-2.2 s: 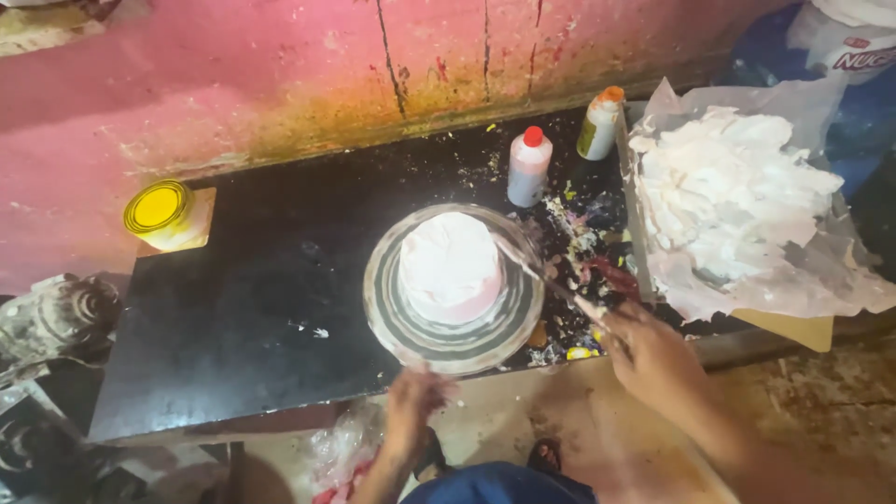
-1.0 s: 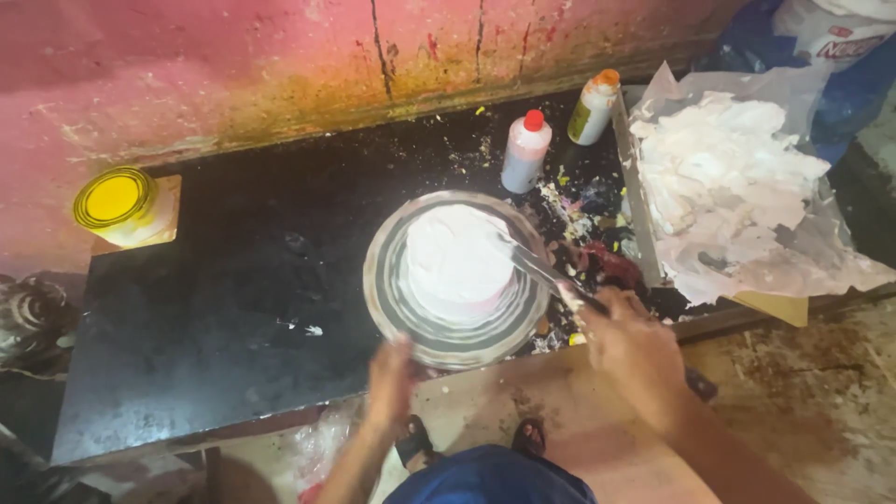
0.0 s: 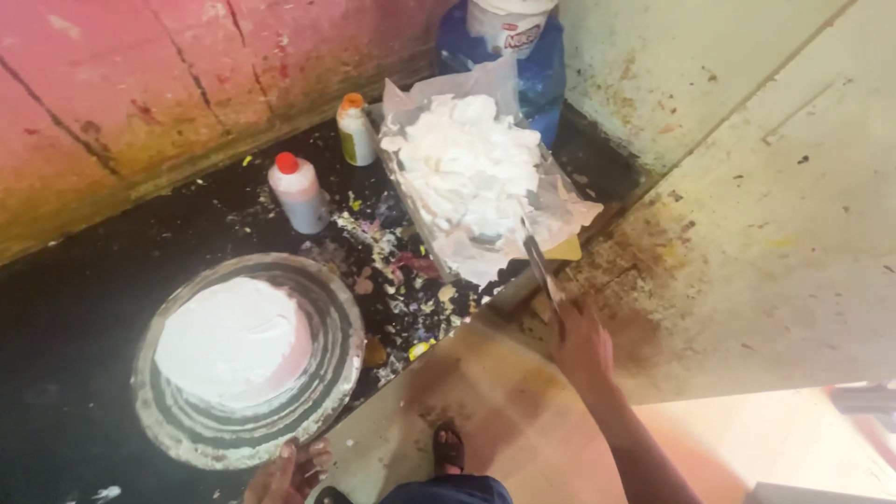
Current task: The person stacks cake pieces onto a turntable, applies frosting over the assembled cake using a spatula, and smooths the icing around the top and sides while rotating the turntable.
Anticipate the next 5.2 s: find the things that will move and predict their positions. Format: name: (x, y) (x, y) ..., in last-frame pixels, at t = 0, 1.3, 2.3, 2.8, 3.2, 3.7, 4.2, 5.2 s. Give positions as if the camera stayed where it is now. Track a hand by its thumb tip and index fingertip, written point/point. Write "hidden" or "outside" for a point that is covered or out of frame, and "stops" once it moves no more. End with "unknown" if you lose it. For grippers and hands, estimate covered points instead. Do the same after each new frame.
long metal icing spatula: (550, 287) (351, 366) (358, 371) (352, 331) (319, 385) (262, 446) (380, 341) (233, 407)
round metal cake turntable: (248, 361) (228, 372) (252, 357) (246, 358) (256, 351) (254, 355) (230, 378) (230, 378)
white frosted round cake: (234, 343) (210, 354) (238, 337) (232, 337) (244, 335) (244, 333) (219, 356) (219, 356)
left hand: (287, 445)/(305, 437) (325, 490)/(336, 467) (305, 455)/(321, 439) (206, 455)/(236, 439) (290, 445)/(313, 439) (181, 469)/(187, 451) (365, 463)/(374, 446) (259, 503)/(262, 487)
right hand: (555, 318)/(557, 307) (386, 398)/(365, 371) (386, 402)/(362, 372) (359, 353)/(337, 334) (349, 412)/(322, 387) (305, 457)/(281, 432) (386, 334)/(377, 330) (276, 368)/(254, 358)

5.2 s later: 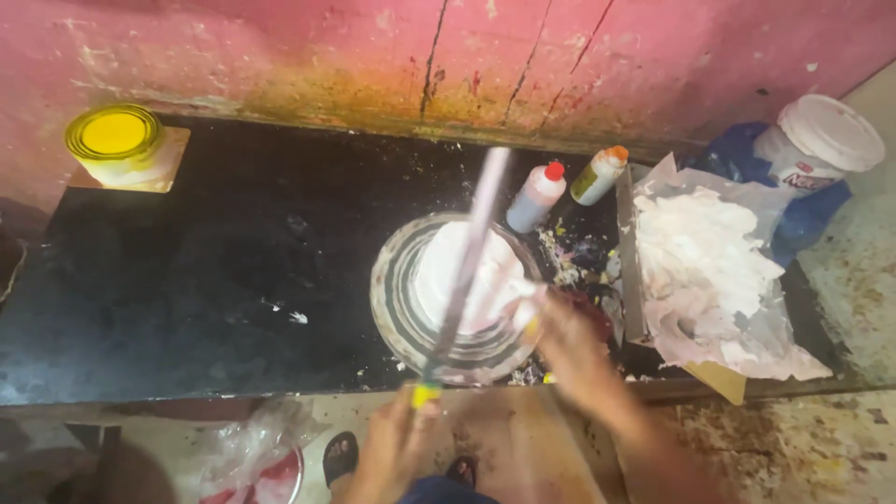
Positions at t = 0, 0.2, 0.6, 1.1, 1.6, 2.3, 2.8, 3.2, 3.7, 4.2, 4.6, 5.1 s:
long metal icing spatula: (451, 322) (523, 318) (556, 338) (552, 364) (503, 376) (610, 338) (564, 381) (605, 308) (568, 184) (523, 208) stops
round metal cake turntable: (456, 298) (456, 298) (465, 297) (463, 295) (471, 293) (479, 295) (479, 295) (479, 295) (466, 266) (461, 262) (441, 263) (448, 261)
white frosted round cake: (466, 276) (466, 276) (474, 277) (472, 274) (482, 269) (487, 274) (487, 274) (487, 274) (491, 242) (483, 242) (464, 245) (468, 243)
left hand: (434, 405)/(433, 394) (497, 446)/(493, 378) (371, 322)/(366, 312) (476, 415)/(478, 400) (417, 341)/(421, 358) (580, 429)/(582, 433) (507, 425)/(513, 431) (551, 393)/(551, 382) (473, 327)/(488, 332) (449, 305)/(468, 304) (378, 273)/(402, 261) (400, 280)/(426, 276)
right hand: (532, 317)/(513, 299) (525, 360)/(519, 339) (573, 373)/(566, 345) (565, 397)/(560, 378) (536, 417)/(536, 385) (609, 359)/(600, 352) outside (612, 343)/(615, 305) (633, 197)/(575, 180) (557, 213)/(500, 202) (556, 217)/(500, 207) (561, 219)/(510, 207)

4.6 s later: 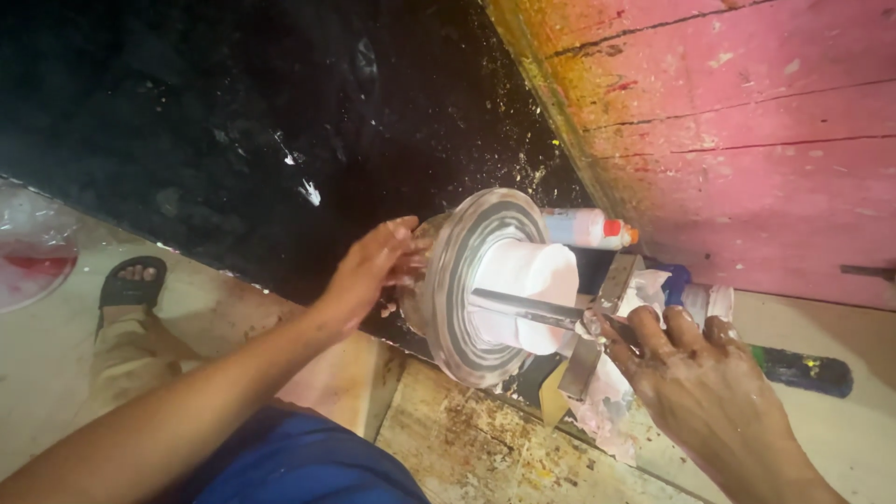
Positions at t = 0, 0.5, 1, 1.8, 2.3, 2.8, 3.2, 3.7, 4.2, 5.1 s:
long metal icing spatula: (623, 329) (620, 332) (621, 330) (618, 336) (615, 337) (608, 338) (624, 352) outside (579, 491) (562, 477)
round metal cake turntable: (487, 287) (486, 284) (485, 277) (484, 283) (480, 279) (472, 278) (484, 276) (502, 341) stops
white frosted round cake: (526, 294) (523, 289) (524, 283) (522, 288) (517, 284) (512, 285) (525, 286) (540, 344) stops
left hand: (400, 228)/(418, 224) (415, 255)/(427, 258) (430, 303)/(432, 299) (414, 269)/(425, 262) (429, 307)/(434, 307) (426, 311)/(433, 308) (367, 218)/(386, 204) outside/(508, 486) outside outside/(502, 503)
right hand: (655, 369)/(605, 305) (656, 374)/(612, 312) (654, 370)/(606, 309) (656, 380)/(601, 314) (652, 382)/(598, 316) (654, 384)/(600, 317) (661, 394)/(609, 333) outside outside/(603, 499) (539, 485)/(534, 466)

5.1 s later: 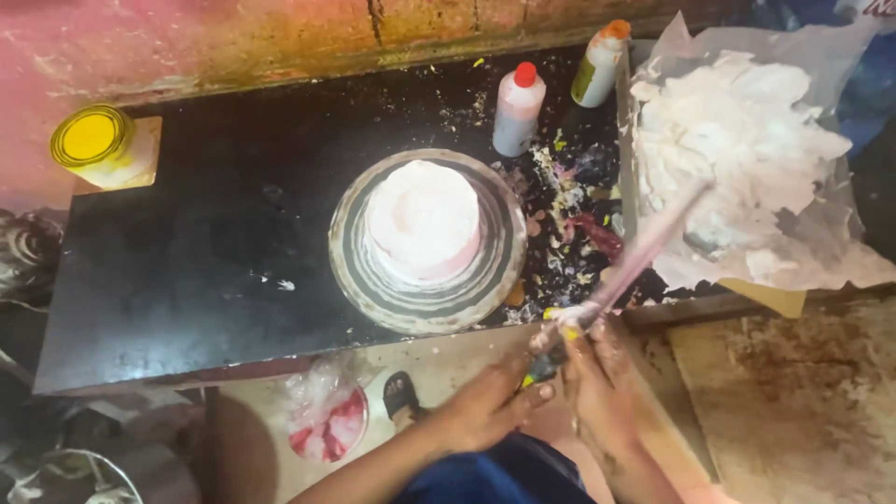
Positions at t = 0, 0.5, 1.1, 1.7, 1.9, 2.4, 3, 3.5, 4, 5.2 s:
long metal icing spatula: (595, 305) (508, 317) (510, 317) (509, 318) (516, 324) (552, 308) (569, 344) (516, 287) (512, 301) (494, 340)
round metal cake turntable: (427, 242) (408, 252) (411, 251) (404, 248) (408, 247) (401, 245) stops
white frosted round cake: (423, 221) (403, 233) (411, 231) (400, 226) stops
left hand: (543, 391)/(539, 370) (308, 270)/(335, 276) (333, 298)/(358, 315) (403, 361)/(420, 362) (410, 357)/(417, 365) (553, 421)/(559, 396) (502, 387)/(505, 363) (474, 363)/(474, 341) (465, 369)/(462, 334) (214, 282)/(244, 275)
right hand: (572, 330)/(560, 315) (507, 319)/(503, 298) (510, 323)/(506, 305) (507, 330)/(510, 305) (516, 337)/(518, 311) (575, 331)/(564, 318) outside (586, 278)/(591, 255) (884, 169)/(880, 166) (512, 362)/(504, 337)

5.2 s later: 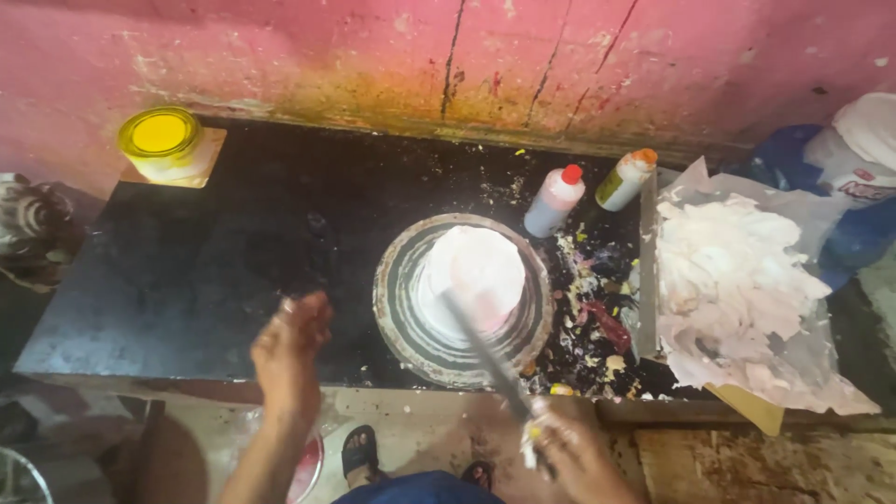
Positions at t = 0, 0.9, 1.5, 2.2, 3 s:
long metal icing spatula: (525, 413) (559, 341) (549, 340) (519, 356) (604, 383)
white frosted round cake: (472, 280) (455, 292) (457, 295) (471, 288) (479, 291)
left hand: (293, 307)/(316, 305) (374, 370)/(384, 372) (380, 379)/(390, 391) (393, 376)/(400, 375) (532, 465)/(532, 453)
right hand: (542, 438)/(534, 411) (562, 375)/(565, 358) (551, 369)/(551, 350) (526, 390)/(524, 364) (891, 320)/(887, 318)

